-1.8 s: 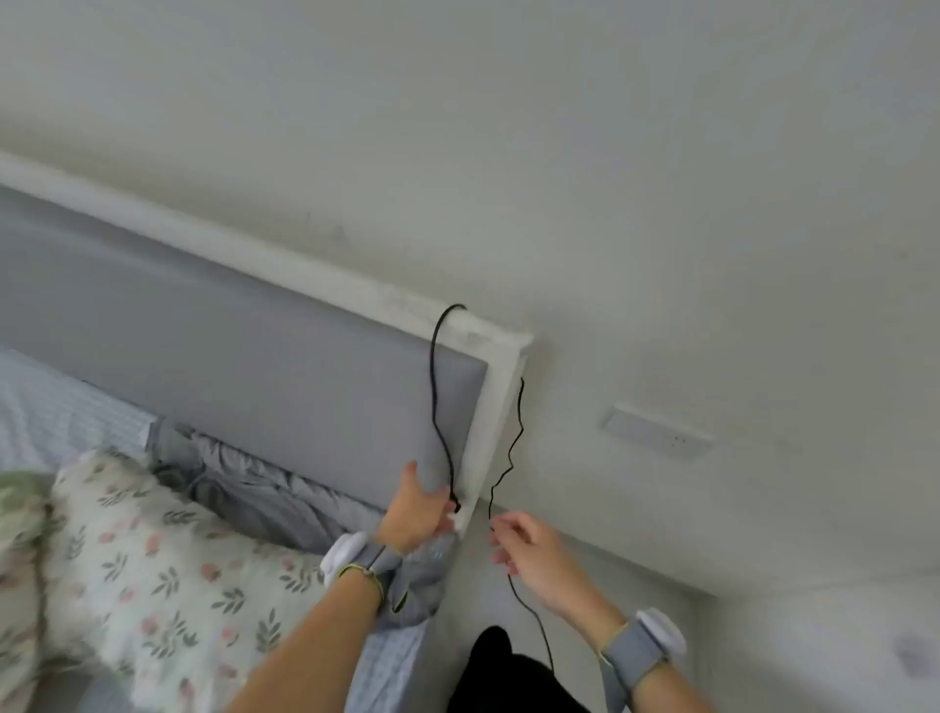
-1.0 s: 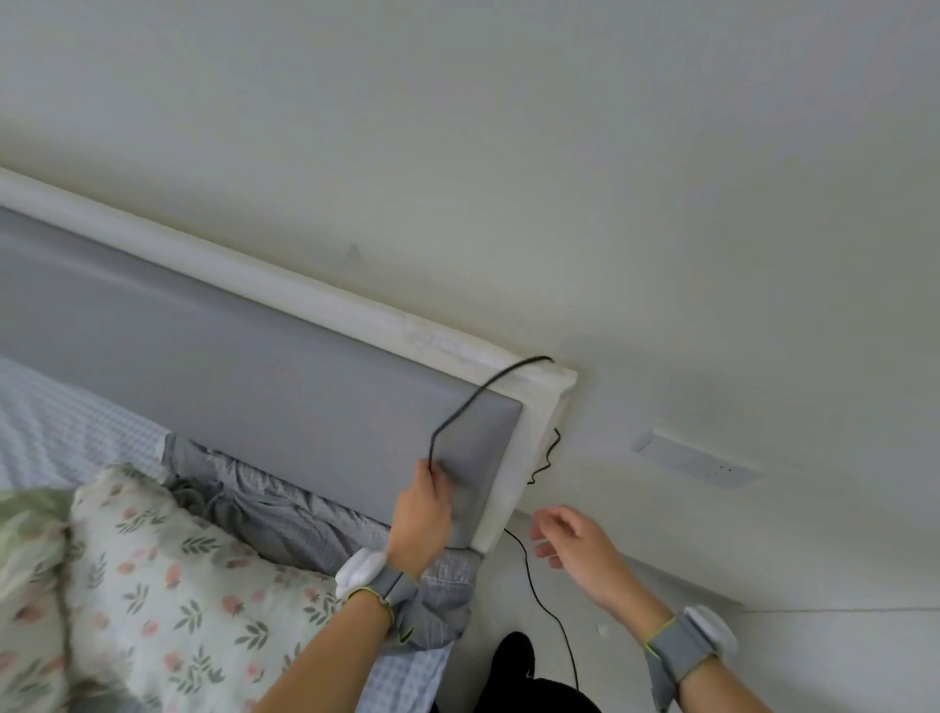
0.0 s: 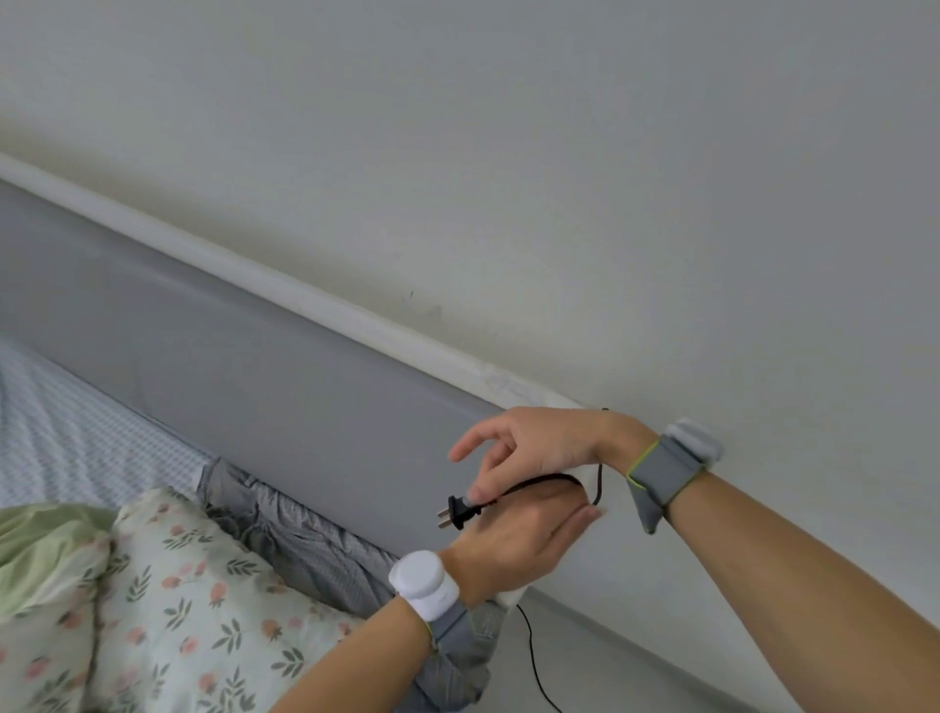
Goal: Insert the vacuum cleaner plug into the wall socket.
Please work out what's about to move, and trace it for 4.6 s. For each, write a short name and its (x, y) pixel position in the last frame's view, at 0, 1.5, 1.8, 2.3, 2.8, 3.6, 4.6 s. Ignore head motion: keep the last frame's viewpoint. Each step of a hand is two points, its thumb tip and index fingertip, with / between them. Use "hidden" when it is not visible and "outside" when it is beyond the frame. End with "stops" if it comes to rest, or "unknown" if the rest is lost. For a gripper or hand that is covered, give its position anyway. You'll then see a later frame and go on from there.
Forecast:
black power plug with cord: (460, 512) (746, 547) (740, 537) stops
left hand: (588, 490)/(571, 514) (625, 429)/(595, 440) (625, 422)/(601, 432) (625, 418)/(604, 429) (624, 417)/(602, 428) (623, 416)/(604, 428) (634, 419)/(613, 429)
right hand: (470, 496)/(453, 464) (738, 555)/(729, 556) (731, 543)/(723, 544) (735, 543)/(729, 543) (735, 541)/(733, 542) (736, 540)/(725, 541) (736, 632)/(726, 631)

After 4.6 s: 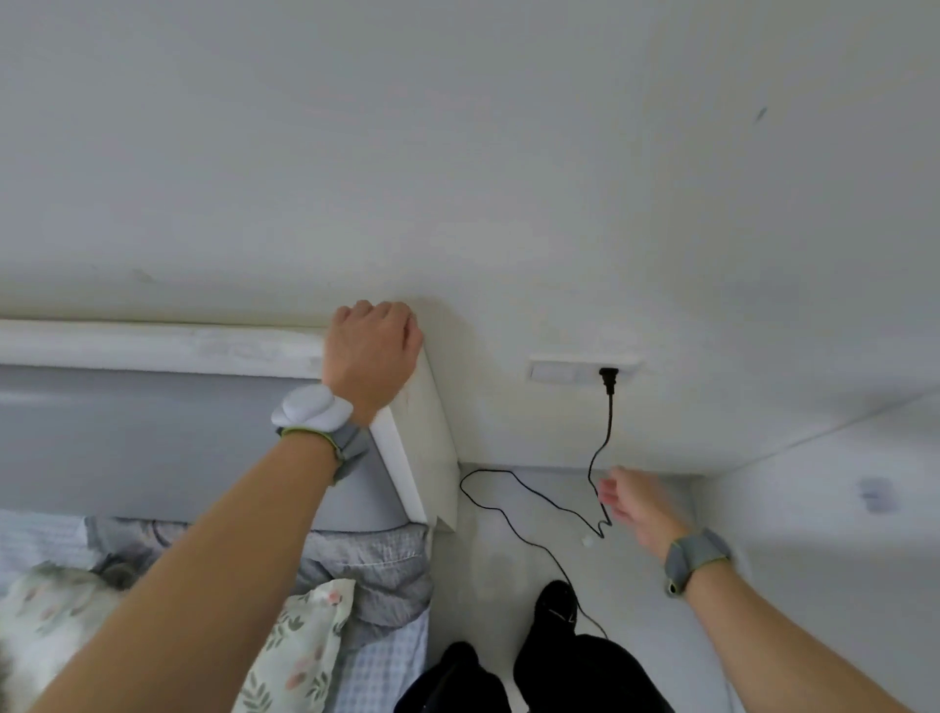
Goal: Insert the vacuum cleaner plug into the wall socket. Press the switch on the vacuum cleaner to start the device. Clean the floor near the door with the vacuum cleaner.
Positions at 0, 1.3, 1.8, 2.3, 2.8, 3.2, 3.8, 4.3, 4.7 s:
left hand: (409, 322)/(397, 342) outside outside outside outside outside outside outside outside
right hand: (613, 476)/(603, 480) outside outside outside outside outside outside outside outside

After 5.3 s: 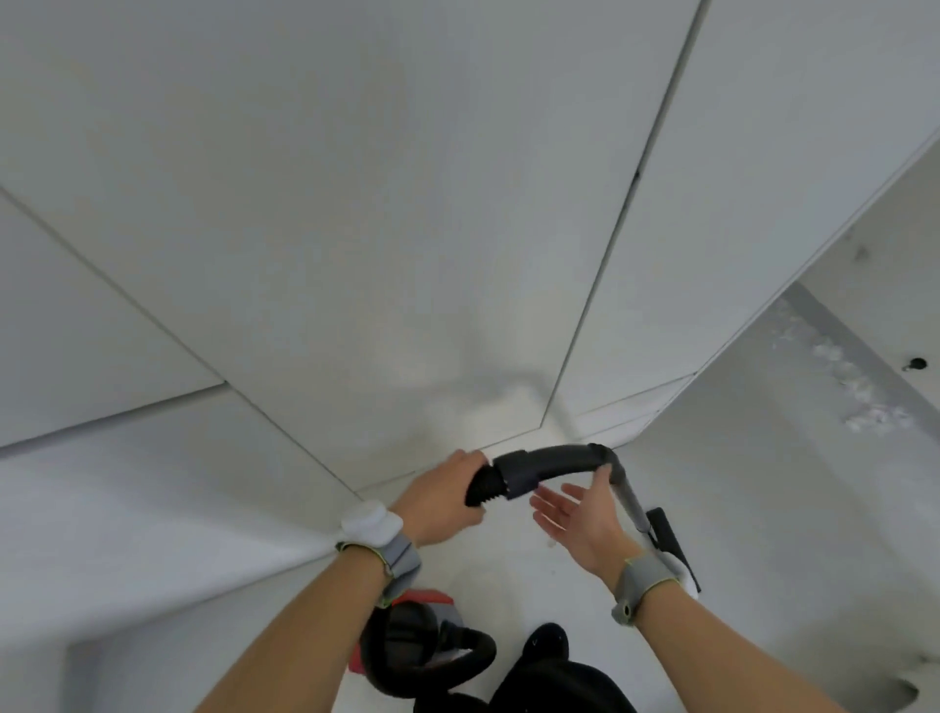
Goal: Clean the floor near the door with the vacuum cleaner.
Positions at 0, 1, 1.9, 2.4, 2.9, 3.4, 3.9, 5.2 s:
black vacuum wand with hose and floor nozzle: (590, 457) (677, 565) (778, 480) (804, 401) (826, 335) (814, 310) (804, 299) (742, 304)
left hand: (479, 509)/(480, 482) (739, 647)/(709, 616) outside/(938, 439) outside outside outside outside (922, 171)/(893, 179)
right hand: (598, 464)/(555, 486) (759, 571)/(724, 567) (922, 406)/(916, 416) (925, 298)/(932, 301) outside outside (919, 174)/(923, 173) (856, 186)/(852, 188)

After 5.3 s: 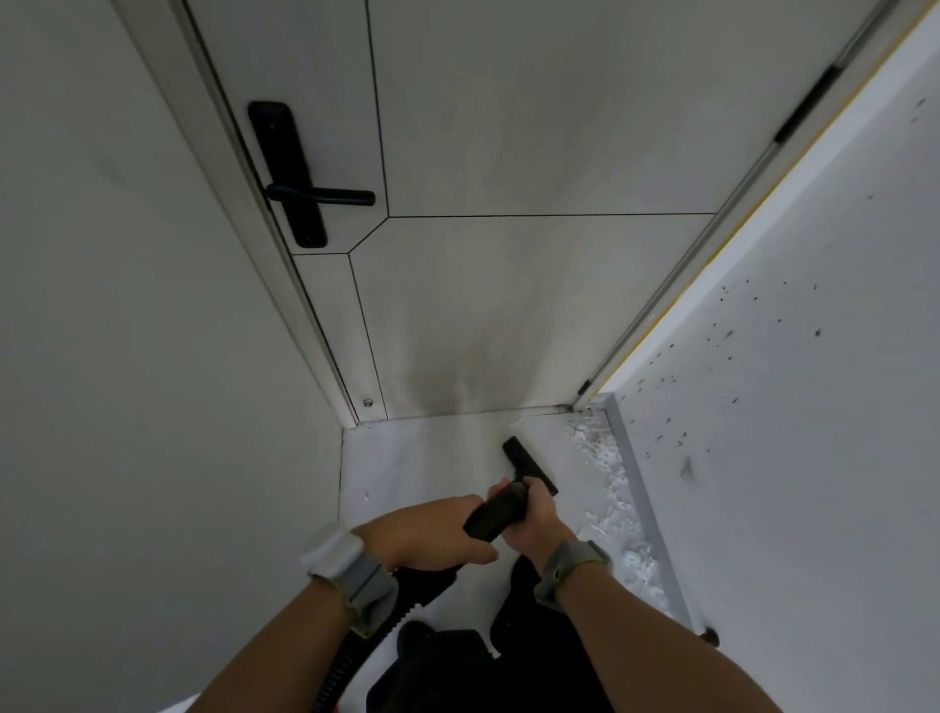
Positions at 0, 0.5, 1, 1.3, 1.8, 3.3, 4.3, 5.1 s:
black vacuum wand with hose and floor nozzle: (501, 509) (481, 462) (533, 455) (489, 463) (471, 523) (523, 632) (646, 684) (578, 536)
left hand: (498, 550)/(488, 525) (482, 494)/(476, 474) (529, 481)/(529, 457) (487, 494)/(486, 466) (460, 564)/(454, 544) (517, 707)/(511, 674) outside (587, 576)/(583, 547)
right hand: (516, 477)/(504, 482) (499, 429)/(491, 437) (545, 428)/(540, 433) (506, 432)/(498, 438) (491, 491)/(472, 493) (556, 591)/(536, 588) (665, 638)/(648, 640) (600, 507)/(583, 508)

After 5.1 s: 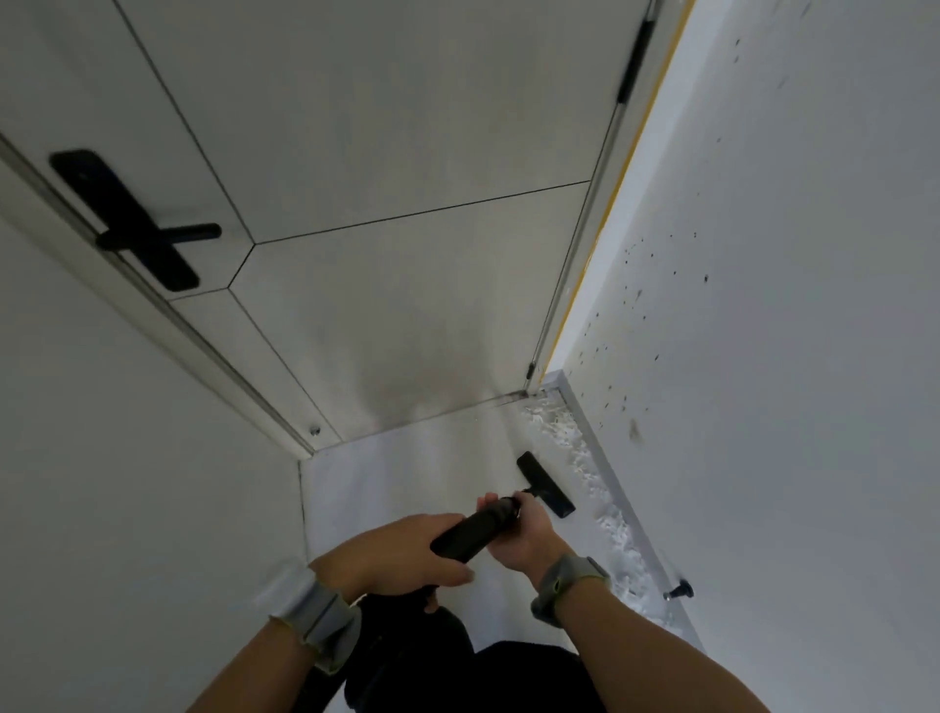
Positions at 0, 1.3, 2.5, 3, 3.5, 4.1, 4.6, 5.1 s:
black vacuum wand with hose and floor nozzle: (479, 528) (487, 413) (502, 501) (455, 482) (372, 469) (413, 471) (495, 430) (439, 433)
left hand: (472, 569)/(476, 539) (479, 424)/(484, 407) (489, 528)/(498, 507) (447, 510)/(457, 482) (356, 496)/(369, 466) (387, 494)/(408, 466) (485, 442)/(495, 419) (429, 450)/(439, 425)
right hand: (510, 492)/(490, 497) (512, 393)/(499, 398) (538, 477)/(516, 478) (486, 451)/(467, 456) (412, 433)/(383, 441) (453, 443)/(429, 447) (525, 407)/(502, 412) (468, 409)/(446, 415)

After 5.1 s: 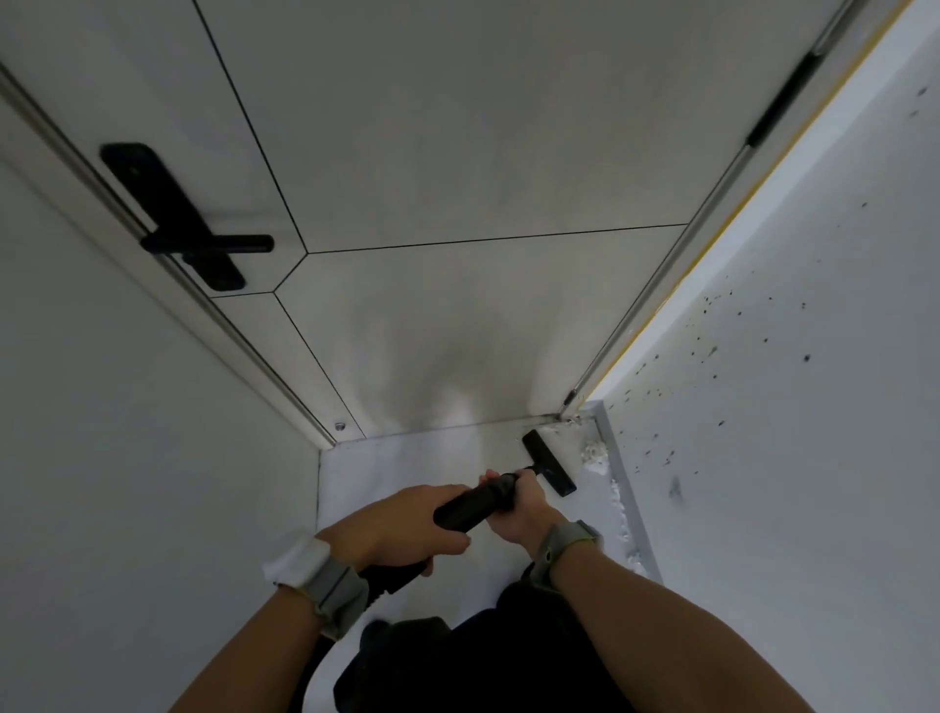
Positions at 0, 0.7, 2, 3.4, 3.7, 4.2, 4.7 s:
black vacuum wand with hose and floor nozzle: (479, 501) (525, 590) (372, 529) (516, 479) (513, 545) (413, 535) (345, 533)
left hand: (468, 536)/(482, 500) (506, 628)/(532, 592) (344, 570)/(371, 527) (500, 502)/(522, 471) (488, 565)/(517, 544) (383, 569)/(411, 528) (317, 578)/(336, 521)
right hand: (511, 469)/(487, 474) (572, 567)/(546, 562) (422, 487)/(391, 495) (552, 457)/(535, 458) (558, 537)/(532, 528) (462, 504)/(432, 508) (393, 484)/(366, 496)

